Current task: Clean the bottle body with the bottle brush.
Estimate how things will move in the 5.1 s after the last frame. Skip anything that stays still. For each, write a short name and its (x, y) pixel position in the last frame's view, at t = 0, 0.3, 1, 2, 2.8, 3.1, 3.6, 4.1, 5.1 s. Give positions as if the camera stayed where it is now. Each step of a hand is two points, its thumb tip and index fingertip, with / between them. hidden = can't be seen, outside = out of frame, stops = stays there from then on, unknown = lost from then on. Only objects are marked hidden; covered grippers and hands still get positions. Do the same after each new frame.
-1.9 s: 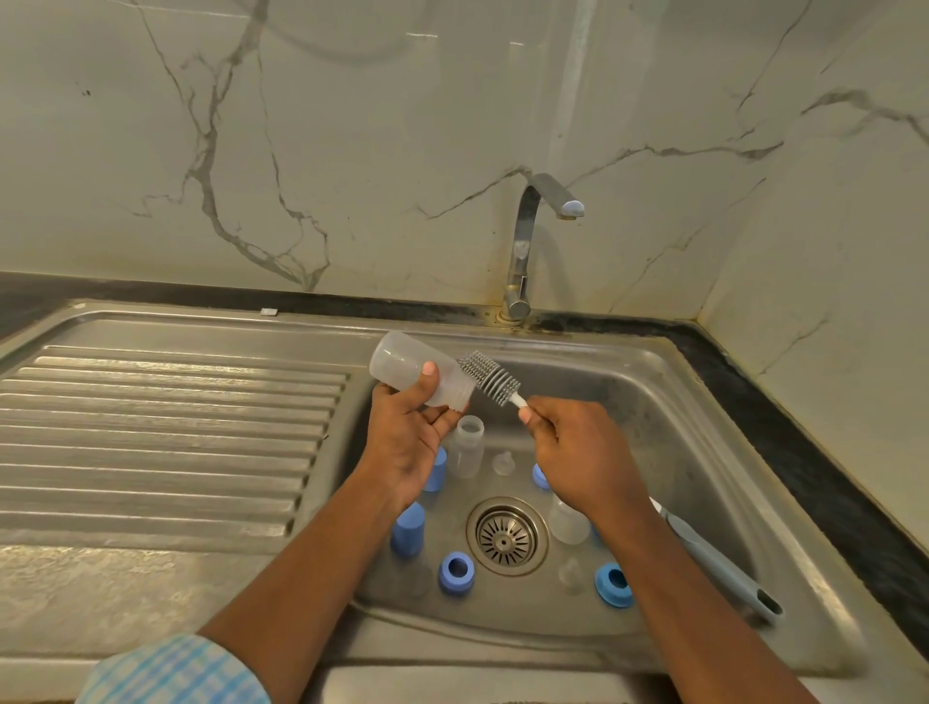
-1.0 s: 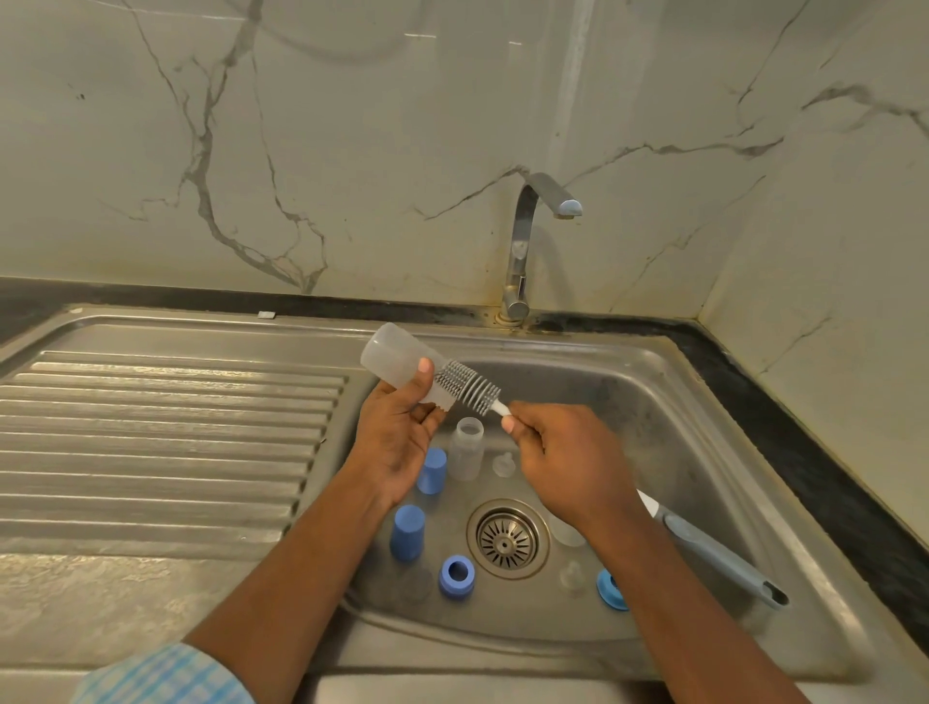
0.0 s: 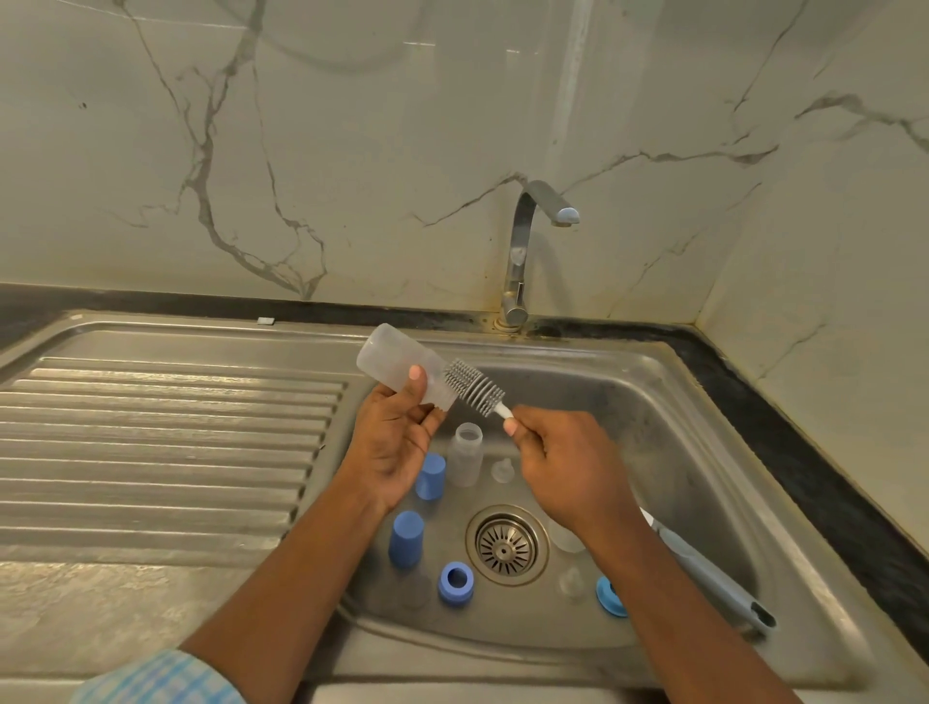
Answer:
bottle brush with grey handle: (479, 390) (498, 386) (497, 386) (462, 402) (473, 394) (507, 375) (506, 376) (532, 358) (540, 352)
plain translucent baby bottle: (405, 364) (425, 359) (424, 369) (392, 358) (403, 365) (442, 367) (476, 383) (490, 385) (493, 384)
left hand: (428, 363)/(432, 360) (440, 366)/(434, 360) (450, 367)/(453, 371) (420, 364)/(430, 358) (429, 371)/(409, 353) (430, 365)/(424, 358) (487, 417)/(459, 364) (500, 426)/(469, 375) (483, 390)/(478, 394)
right hand: (511, 418)/(528, 451) (528, 414)/(546, 452) (525, 413)/(538, 446) (496, 427)/(509, 455) (504, 423)/(521, 463) (537, 406)/(544, 443) (528, 408)/(529, 439) (558, 388)/(557, 419) (566, 386)/(573, 425)

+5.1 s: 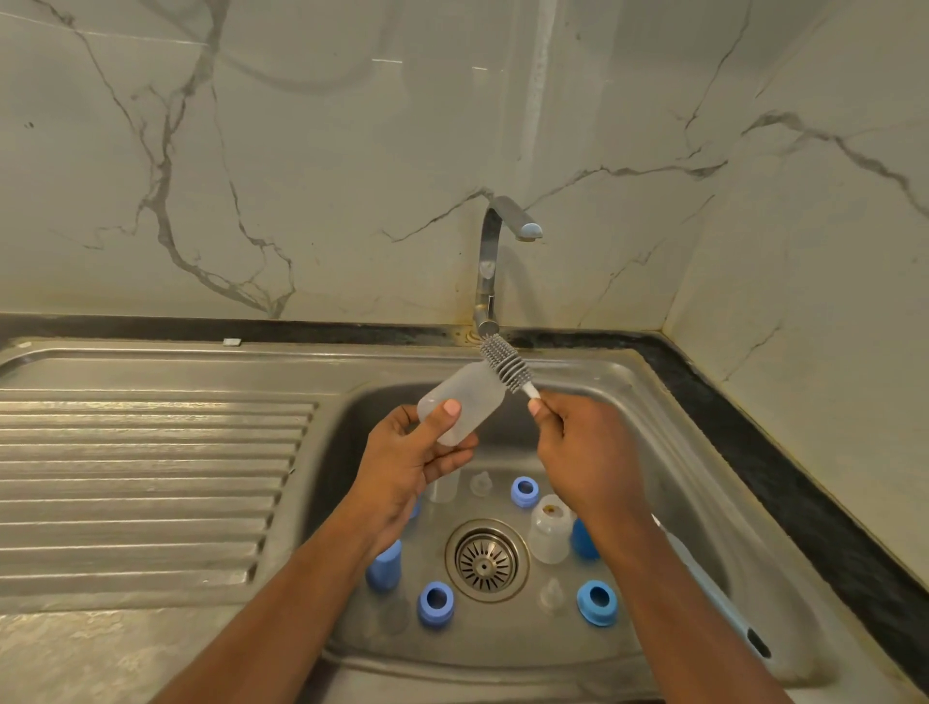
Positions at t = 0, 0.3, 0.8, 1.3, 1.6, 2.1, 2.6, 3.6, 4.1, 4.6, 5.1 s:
bottle brush with grey handle: (509, 366) (459, 403) (451, 404) (460, 400) (473, 377) (459, 377) (452, 401) (480, 383) (499, 374) (482, 398) (466, 395)
plain translucent baby bottle: (464, 399) (451, 381) (444, 384) (443, 384) (444, 389) (458, 382) (448, 381) (447, 393) (459, 396) (434, 409) (442, 420)
left hand: (454, 406)/(450, 410) (413, 385)/(439, 392) (405, 381)/(451, 407) (396, 379)/(450, 404) (404, 378)/(453, 406) (420, 386)/(454, 393) (417, 386)/(455, 409) (409, 387)/(471, 434) (473, 421)/(455, 429) (471, 437)/(425, 388) (460, 446)/(432, 389)
right hand: (537, 399)/(544, 438) (491, 429)/(498, 458) (481, 433)/(483, 454) (488, 426)/(492, 456) (503, 412)/(506, 438) (491, 412)/(484, 419) (486, 431)/(498, 460) (511, 410)/(508, 429) (526, 407)/(526, 440) (508, 424)/(517, 458) (498, 425)/(502, 451)

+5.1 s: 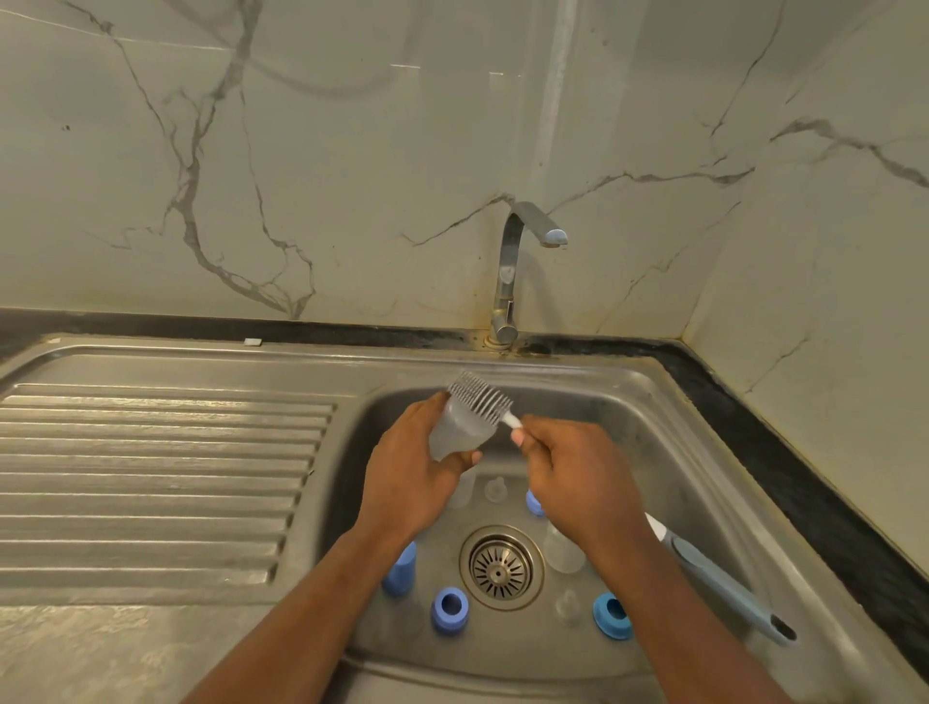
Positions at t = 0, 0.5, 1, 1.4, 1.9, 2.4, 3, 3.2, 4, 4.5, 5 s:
bottle brush with grey handle: (488, 401) (505, 398) (490, 407) (502, 393) (483, 404) (484, 417) (504, 407) (470, 426) (456, 448) (509, 392) (515, 404)
plain translucent baby bottle: (462, 425) (479, 433) (450, 414) (464, 420) (428, 404) (438, 409) (459, 417) (446, 418) (453, 414) (464, 418) (451, 417)
left hand: (479, 451)/(452, 394) (483, 459)/(465, 391) (473, 443)/(450, 394) (487, 448)/(459, 394) (456, 425)/(434, 388) (466, 436)/(443, 384) (482, 449)/(459, 390) (471, 448)/(450, 397) (452, 433)/(441, 391) (483, 451)/(469, 393) (473, 438)/(439, 384)
right hand: (519, 431)/(523, 458) (532, 427)/(547, 462) (518, 436)/(533, 471) (528, 425)/(537, 456) (518, 435)/(529, 464) (520, 441)/(540, 482) (532, 434)/(552, 473) (506, 450)/(524, 483) (493, 468)/(514, 495) (535, 422)/(545, 457) (545, 432)/(555, 467)

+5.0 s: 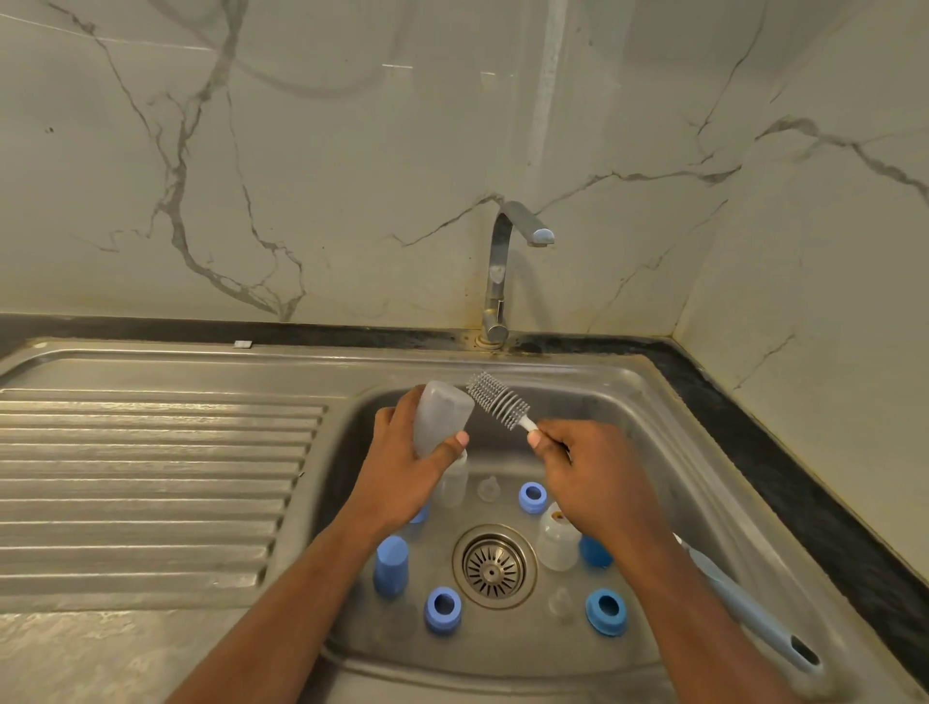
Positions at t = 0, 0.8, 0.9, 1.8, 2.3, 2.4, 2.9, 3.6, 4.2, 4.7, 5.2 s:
bottle brush with grey handle: (504, 404) (509, 452) (507, 455) (488, 474) (512, 464) (511, 467) (550, 435) (548, 429) (511, 448) (511, 456) (527, 461)
plain translucent baby bottle: (441, 417) (433, 468) (439, 482) (424, 519) (426, 517) (427, 517) (491, 562) stops
baby bottle with cartoon print: (557, 538) (557, 538) (557, 538) (557, 538) (557, 538) (557, 538) (557, 538) (545, 486) (454, 449) (475, 452) (491, 452)
left hand: (463, 437)/(429, 384) (446, 478)/(423, 421) (450, 493)/(429, 444) (421, 524)/(418, 480) (429, 537)/(424, 471) (432, 532)/(423, 460) (523, 533)/(508, 500) (546, 509)/(515, 471) (468, 480)/(446, 423) (464, 476)/(457, 411) (473, 471)/(465, 408)
right hand: (534, 430)/(544, 466) (535, 469)/(554, 500) (533, 472)/(554, 502) (512, 487)/(520, 504) (547, 497)/(541, 497) (547, 500)/(546, 499) (583, 466)/(589, 471) (579, 457)/(581, 459) (555, 470)/(550, 467) (563, 479)/(550, 468) (536, 468)/(535, 472)

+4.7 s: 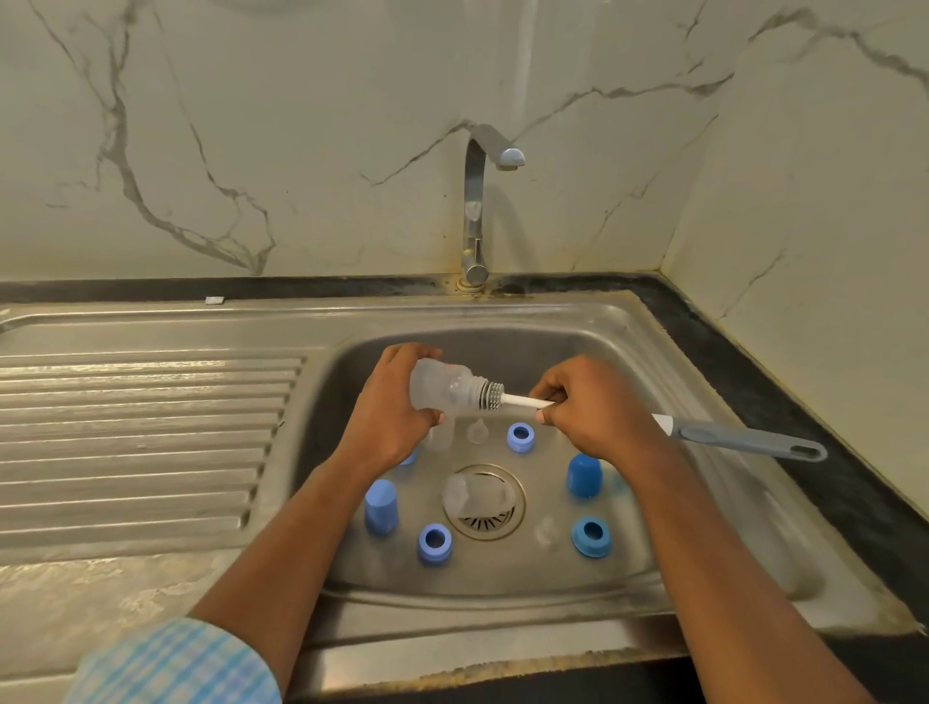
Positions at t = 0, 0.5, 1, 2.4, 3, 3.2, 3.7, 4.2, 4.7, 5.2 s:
bottle brush with grey handle: (491, 395) (506, 398) (482, 385) (470, 375) (431, 373) (414, 374) (427, 373) (475, 377) (449, 389) (454, 378)
baby bottle with cartoon print: (446, 388) (459, 384) (434, 362) (421, 349) (379, 336) (352, 323) (378, 335) (427, 350) (406, 355) (408, 338)
left hand: (445, 417)/(435, 353) (453, 410)/(440, 348) (429, 358)/(418, 341) (420, 345)/(420, 334) (380, 330)/(357, 314) (347, 321)/(344, 308) (376, 338)/(378, 321) (423, 357)/(428, 344) (412, 337)/(411, 344) (414, 332)/(405, 319)
right hand: (543, 413)/(530, 404) (515, 404)/(515, 408) (504, 399)/(483, 396) (479, 376)/(489, 384) (471, 398)/(484, 418) (478, 403)/(484, 434) (479, 399)/(492, 427) (477, 375)/(489, 384) (466, 401)/(478, 408) (487, 396)/(483, 425)

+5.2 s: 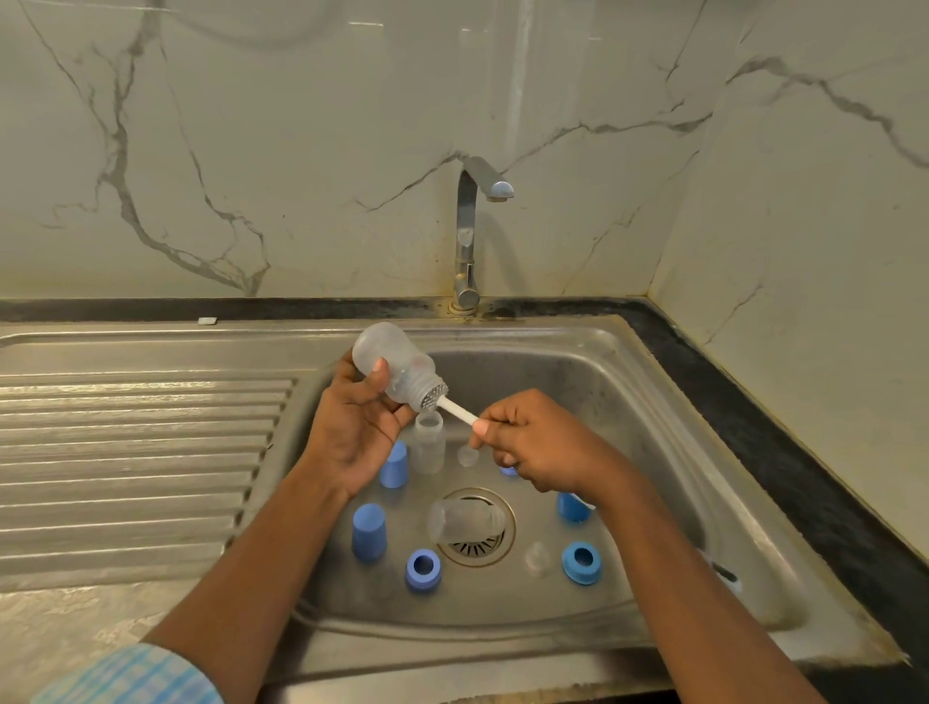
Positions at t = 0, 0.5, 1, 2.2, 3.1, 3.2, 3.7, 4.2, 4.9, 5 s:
bottle brush with grey handle: (444, 402) (463, 408) (426, 401) (431, 401) (444, 396) (448, 397) (450, 415) (431, 408) (444, 391) (464, 401)
baby bottle with cartoon print: (398, 366) (408, 381) (383, 363) (386, 365) (393, 380) (397, 380) (404, 381) (382, 369) (395, 370) (422, 379)
left hand: (405, 357)/(397, 343) (415, 365)/(427, 370) (366, 354)/(368, 341) (380, 364)/(355, 340) (397, 367)/(381, 363) (406, 373)/(393, 363) (403, 362)/(425, 369) (370, 346)/(374, 341) (386, 364)/(386, 354) (407, 369)/(401, 363)
right hand: (476, 421)/(473, 450) (459, 417)/(464, 400) (459, 419)/(459, 452) (458, 421)/(475, 449) (482, 398)/(484, 400) (474, 400)/(478, 404) (446, 413)/(460, 422) (466, 426)/(469, 457) (472, 403)/(476, 431) (469, 400)/(471, 408)

